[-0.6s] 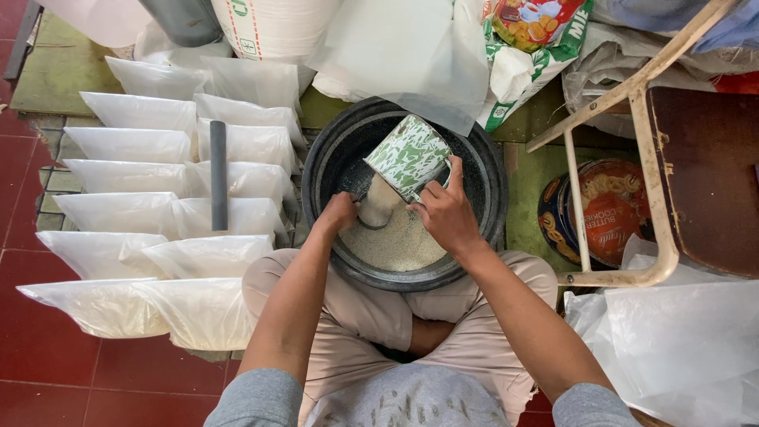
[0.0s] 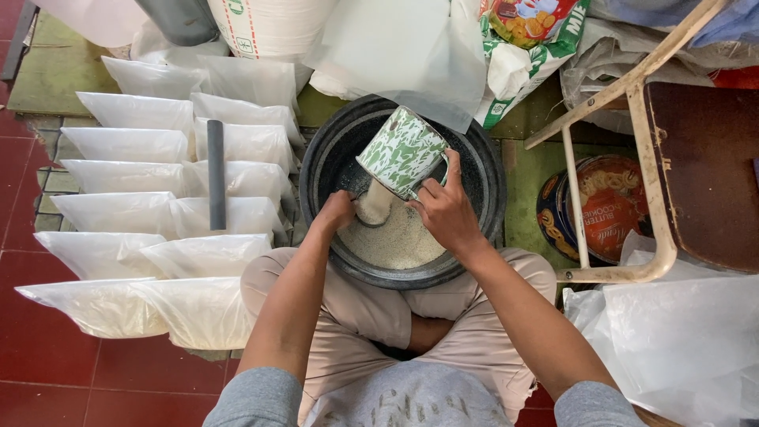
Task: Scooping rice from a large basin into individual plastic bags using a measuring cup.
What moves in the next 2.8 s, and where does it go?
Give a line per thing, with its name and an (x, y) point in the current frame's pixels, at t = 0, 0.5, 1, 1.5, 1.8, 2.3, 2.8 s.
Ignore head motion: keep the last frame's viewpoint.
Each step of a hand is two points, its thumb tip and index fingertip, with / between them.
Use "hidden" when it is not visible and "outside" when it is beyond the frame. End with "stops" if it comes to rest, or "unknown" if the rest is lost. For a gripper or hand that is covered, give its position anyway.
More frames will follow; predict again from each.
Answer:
green and white marbled enamel mug: (403, 152) (401, 148) (456, 177) (436, 193) (423, 214) (410, 226) (424, 221)
left hand: (358, 202)/(354, 199) (356, 203)/(353, 201) (379, 228)/(371, 183) (371, 227)/(376, 184) (349, 216)/(336, 180) (374, 248)/(371, 252) (373, 231)/(380, 229)
right hand: (407, 199)/(424, 197) (410, 195)/(426, 194) (456, 215)/(467, 205) (446, 220)/(451, 218) (432, 247)/(439, 232) (406, 260)/(424, 247) (426, 246)/(447, 245)

